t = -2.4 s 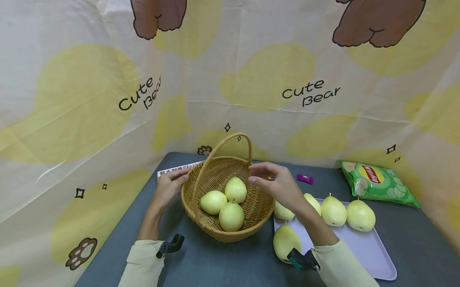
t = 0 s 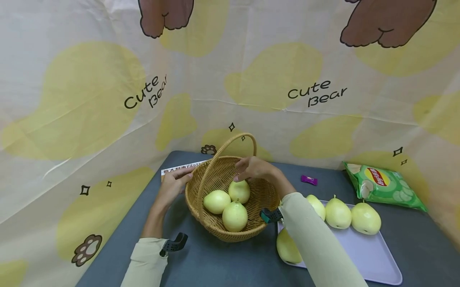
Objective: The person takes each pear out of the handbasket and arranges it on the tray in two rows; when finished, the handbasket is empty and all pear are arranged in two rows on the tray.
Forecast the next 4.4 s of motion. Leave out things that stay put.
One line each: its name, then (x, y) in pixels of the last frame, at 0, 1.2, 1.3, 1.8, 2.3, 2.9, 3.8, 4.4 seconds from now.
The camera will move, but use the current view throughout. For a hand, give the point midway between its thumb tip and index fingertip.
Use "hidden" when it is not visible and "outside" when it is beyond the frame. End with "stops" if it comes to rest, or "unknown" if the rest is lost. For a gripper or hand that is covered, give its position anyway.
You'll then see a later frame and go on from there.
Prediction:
yellow-green pear: (239, 191) (240, 192) (240, 192) (240, 191) (240, 187) (245, 183) (270, 188) (295, 196)
right hand: (231, 173) (236, 186) (236, 186) (237, 186) (237, 181) (241, 177) (268, 181) (296, 188)

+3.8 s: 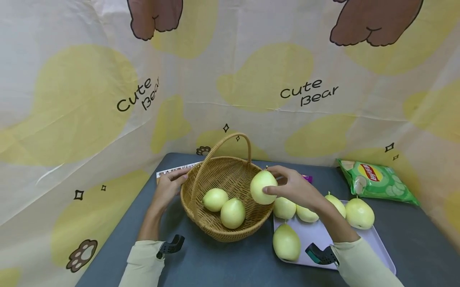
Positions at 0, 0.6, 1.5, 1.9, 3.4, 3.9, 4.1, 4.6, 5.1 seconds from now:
yellow-green pear: (264, 187) (289, 194) (310, 219) (316, 230) (315, 242) (317, 246) (316, 246) (312, 245) (312, 245)
right hand: (262, 180) (290, 186) (310, 210) (316, 221) (316, 235) (318, 240) (318, 239) (321, 229) (312, 217)

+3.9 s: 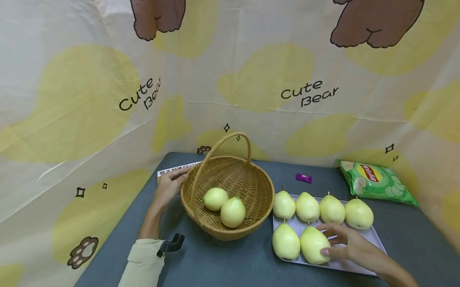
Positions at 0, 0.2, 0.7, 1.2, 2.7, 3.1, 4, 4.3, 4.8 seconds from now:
right hand: (317, 239) (317, 238) (319, 229) (311, 216) (251, 191) (238, 180) (222, 167) (215, 165) (207, 169)

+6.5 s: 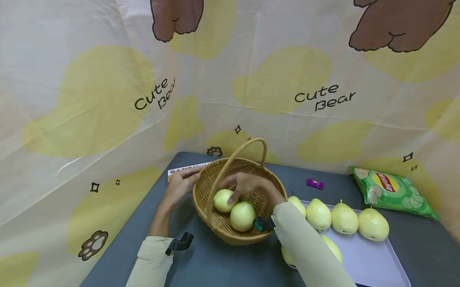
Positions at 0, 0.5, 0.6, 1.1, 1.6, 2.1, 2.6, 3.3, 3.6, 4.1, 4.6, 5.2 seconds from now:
yellow-green pear: (225, 201) (225, 201) (226, 201) (227, 201) (228, 190) (234, 183) (248, 187) (279, 196) (294, 200) (316, 215) (339, 224) (355, 241)
right hand: (220, 195) (220, 198) (220, 198) (222, 200) (223, 190) (230, 181) (246, 182) (277, 192) (295, 196) (316, 208) (341, 216) (358, 232)

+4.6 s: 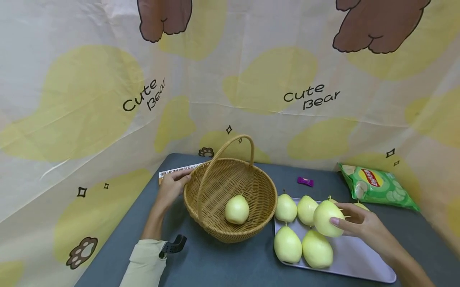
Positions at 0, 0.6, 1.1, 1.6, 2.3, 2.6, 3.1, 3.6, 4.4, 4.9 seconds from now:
yellow-green pear: (328, 218) (343, 233) (345, 244) (347, 251) stops
right hand: (330, 211) (347, 226) (345, 237) (345, 241) (347, 245) (348, 244) (351, 237) (343, 223) (291, 206) (272, 196)

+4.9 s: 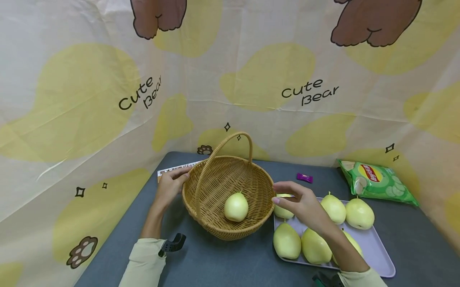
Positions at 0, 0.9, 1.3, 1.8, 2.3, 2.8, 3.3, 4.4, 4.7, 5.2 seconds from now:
yellow-green pear: (236, 207) (236, 207) (236, 207) (236, 207) (236, 207) (236, 207) (236, 207) (234, 210) (233, 208) (240, 197)
right hand: (271, 193) (241, 174) (233, 168) (229, 168) (230, 172) (228, 177) (232, 191) (228, 203) (227, 203) (237, 189)

